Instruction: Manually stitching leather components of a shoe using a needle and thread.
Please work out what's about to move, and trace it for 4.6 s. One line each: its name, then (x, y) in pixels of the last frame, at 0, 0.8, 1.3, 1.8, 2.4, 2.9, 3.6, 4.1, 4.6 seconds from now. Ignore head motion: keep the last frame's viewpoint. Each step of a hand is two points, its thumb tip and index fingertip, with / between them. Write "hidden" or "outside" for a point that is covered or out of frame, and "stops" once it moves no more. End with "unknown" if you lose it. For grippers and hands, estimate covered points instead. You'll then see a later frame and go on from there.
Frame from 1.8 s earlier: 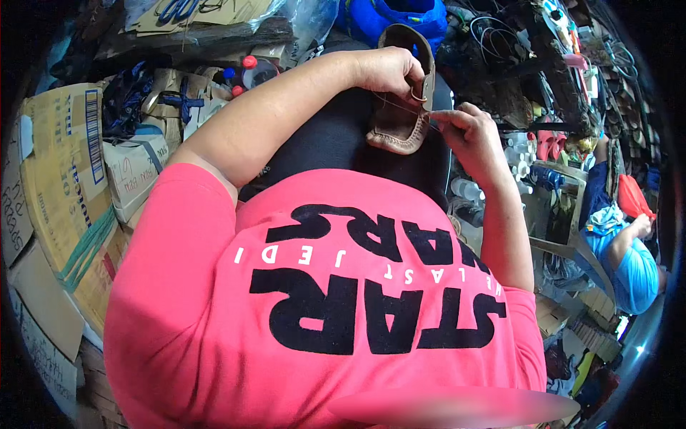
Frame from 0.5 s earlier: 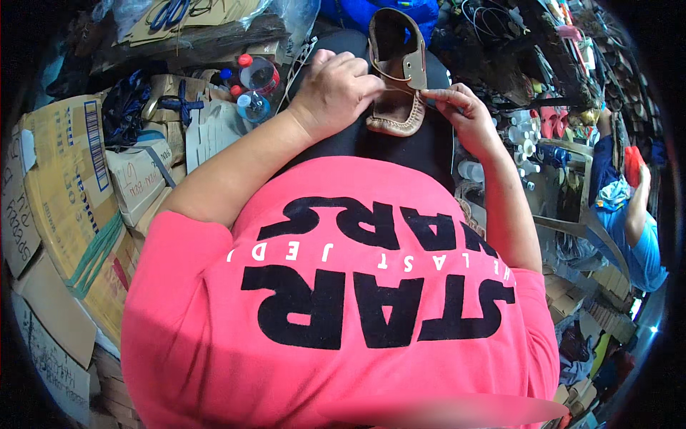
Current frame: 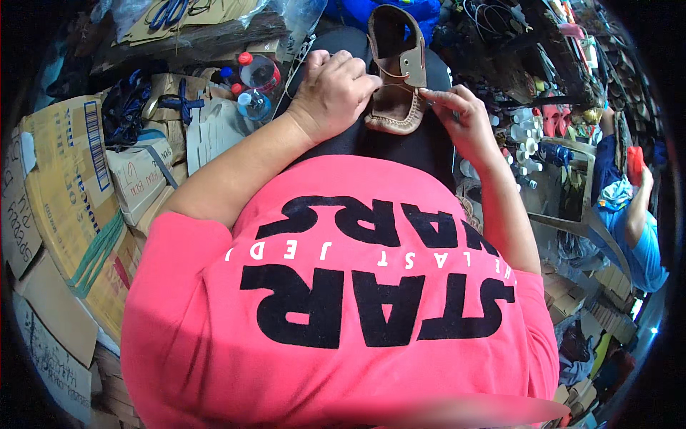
sewing needle with tan thread: (390, 84) (398, 77) (404, 83) (410, 83) (431, 97) (457, 86) (465, 98) (461, 103) (452, 94)
left hand: (363, 88)/(375, 84) (375, 79)/(387, 77) (384, 81)/(392, 77) (393, 87)/(397, 77) (385, 89)/(387, 82) (397, 92)/(395, 86) (313, 82)/(315, 77) (303, 88)/(300, 81) (352, 70)/(363, 45)
right hand: (441, 109)/(425, 93) (441, 96)/(426, 89) (440, 99)/(423, 88) (431, 99)/(424, 83) (437, 102)/(440, 97) (462, 86)/(466, 84) (475, 106)/(474, 106) (472, 118)/(469, 112) (466, 97)/(458, 92)

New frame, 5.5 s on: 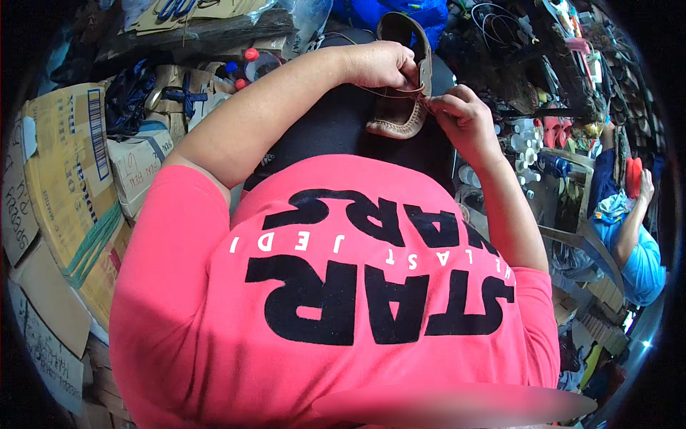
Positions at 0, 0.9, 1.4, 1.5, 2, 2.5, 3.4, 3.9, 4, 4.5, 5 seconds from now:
brown leather moccasin shoe: (404, 79) (405, 76) (403, 76) (403, 76) (403, 76) (403, 76) (404, 81) (404, 84) (403, 84) (404, 85) (421, 89)
sewing needle with tan thread: (424, 99) (419, 95) (469, 118) (463, 122) (457, 123) (473, 136) (456, 115) (434, 104) (433, 104) (439, 100) (461, 107)
left hand: (405, 91)/(418, 91) (384, 70)/(400, 46) (347, 92)/(360, 69) (357, 115)/(371, 92) (325, 4)/(318, 40) (328, 41)/(328, 25) (409, 92)/(412, 83) (379, 98)/(417, 80) (375, 93)/(415, 79) (410, 88)/(420, 85) (440, 87)/(449, 97)
right hand: (439, 112)/(429, 105) (429, 106)/(426, 99) (506, 123)/(499, 108) (475, 124)/(471, 122) (463, 127)/(467, 135) (506, 128)/(487, 123) (463, 134)/(476, 143) (450, 117)/(440, 105) (451, 114)/(441, 104) (456, 108)/(449, 100) (475, 112)/(465, 107)

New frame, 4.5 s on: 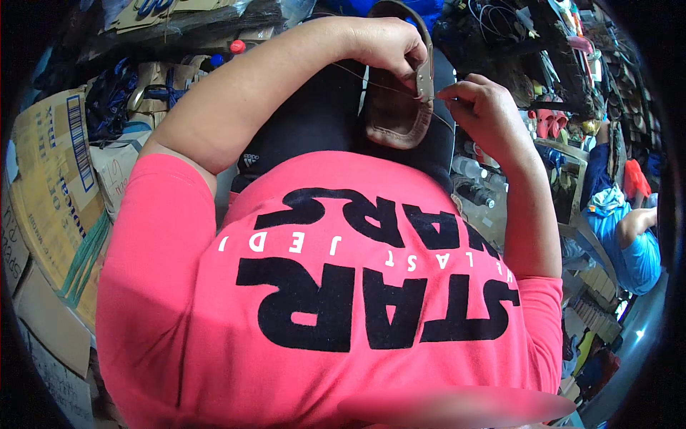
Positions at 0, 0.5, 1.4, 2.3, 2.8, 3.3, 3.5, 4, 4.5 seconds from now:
brown leather moccasin shoe: (401, 79) (418, 83) (429, 84) (428, 85) (428, 85) (429, 85) (428, 85) (426, 84) (425, 80)
sewing needle with tan thread: (436, 95) (459, 102) (470, 106) (466, 106) (467, 107) (466, 106) (465, 107) (462, 105) (460, 101)
left hand: (406, 82)/(417, 78) (438, 82)/(446, 91) (448, 95)/(455, 94) (446, 98)/(453, 96) (448, 97)/(453, 95) (449, 97)/(451, 94) (450, 97)/(451, 96) (447, 95)/(446, 96) (439, 91)/(445, 93)
right hand: (455, 104)/(447, 95) (473, 107)/(462, 101) (472, 117)/(470, 108) (474, 113)/(469, 105) (467, 113)/(465, 106) (471, 115)/(467, 108) (469, 116)/(467, 107) (467, 114)/(463, 104) (470, 108)/(463, 102)

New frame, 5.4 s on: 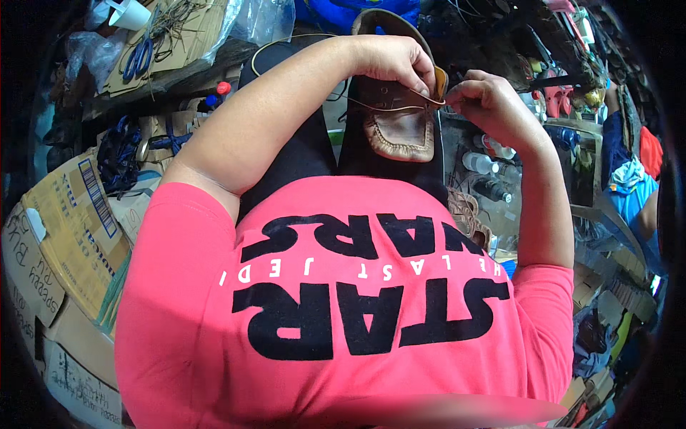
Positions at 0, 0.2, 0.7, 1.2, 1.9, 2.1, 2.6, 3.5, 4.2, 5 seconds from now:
brown leather moccasin shoe: (400, 91) (401, 92) (400, 92) (400, 91) (393, 86) (395, 89) (396, 89) (399, 89) (370, 79) (365, 82)
sewing needle with tan thread: (446, 101) (448, 99) (445, 106) (445, 108) (437, 100) (441, 105) (442, 107) (446, 106) (400, 97) hidden
left hand: (424, 99)/(426, 98) (426, 100)/(429, 100) (425, 102)/(428, 100) (421, 103)/(428, 101) (415, 98)/(423, 94) (415, 100)/(424, 97) (417, 102)/(426, 99) (419, 101)/(427, 98) (354, 102)/(348, 84) outside
right hand: (457, 109)/(450, 103) (459, 105)/(452, 101) (450, 110)/(443, 106) (448, 112)/(440, 107) (442, 107)/(437, 101) (449, 112)/(443, 105) (448, 111)/(441, 106) (450, 109)/(441, 104) (412, 99)/(407, 91) (409, 96)/(402, 88)

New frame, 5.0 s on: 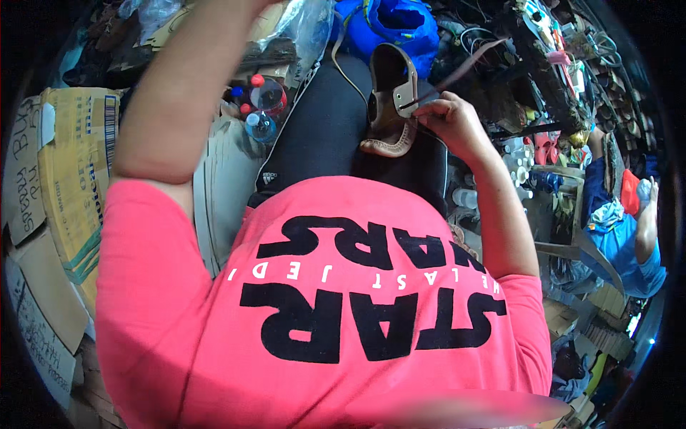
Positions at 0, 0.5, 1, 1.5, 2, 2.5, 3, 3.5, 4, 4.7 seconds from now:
sewing needle with tan thread: hidden hidden (389, 123) (401, 112) (403, 111) (407, 113) (404, 115) (404, 111) (405, 106) (403, 113)
left hand: outside (263, 10)/(276, 3) (374, 128)/(379, 124) (381, 111)/(389, 108) (381, 110)/(391, 107) (387, 114)/(395, 111) (386, 118)/(393, 114) (390, 113)/(398, 111) (388, 106)/(396, 108) (386, 112)/(395, 110)
right hand: (426, 120)/(421, 112) (430, 113)/(401, 88) (429, 123)/(435, 99) (436, 118)/(436, 88) (436, 116)/(428, 111) (436, 117)/(425, 111) (433, 121)/(422, 112) stops

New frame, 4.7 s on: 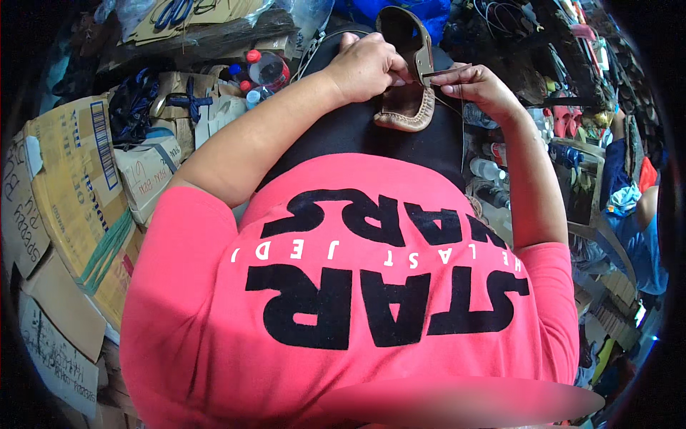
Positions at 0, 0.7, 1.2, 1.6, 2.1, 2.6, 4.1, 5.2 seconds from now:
sewing needle with tan thread: (414, 82) (411, 79) (419, 86) (441, 87) (466, 73) (429, 73) (456, 85) (432, 87)
left hand: (395, 81)/(404, 78) (399, 83)/(400, 75) (410, 84)/(413, 75) (391, 83)/(398, 81) (404, 84)/(408, 84) (396, 78)/(403, 82) (363, 67)/(370, 46) (417, 82)/(426, 78)
right hand: (444, 92)/(431, 80) (439, 91)/(430, 77) (428, 91)/(427, 83) (447, 94)/(451, 91) (472, 72)/(477, 67) (447, 82)/(434, 75) (475, 99)/(468, 89) (448, 100)/(439, 91)

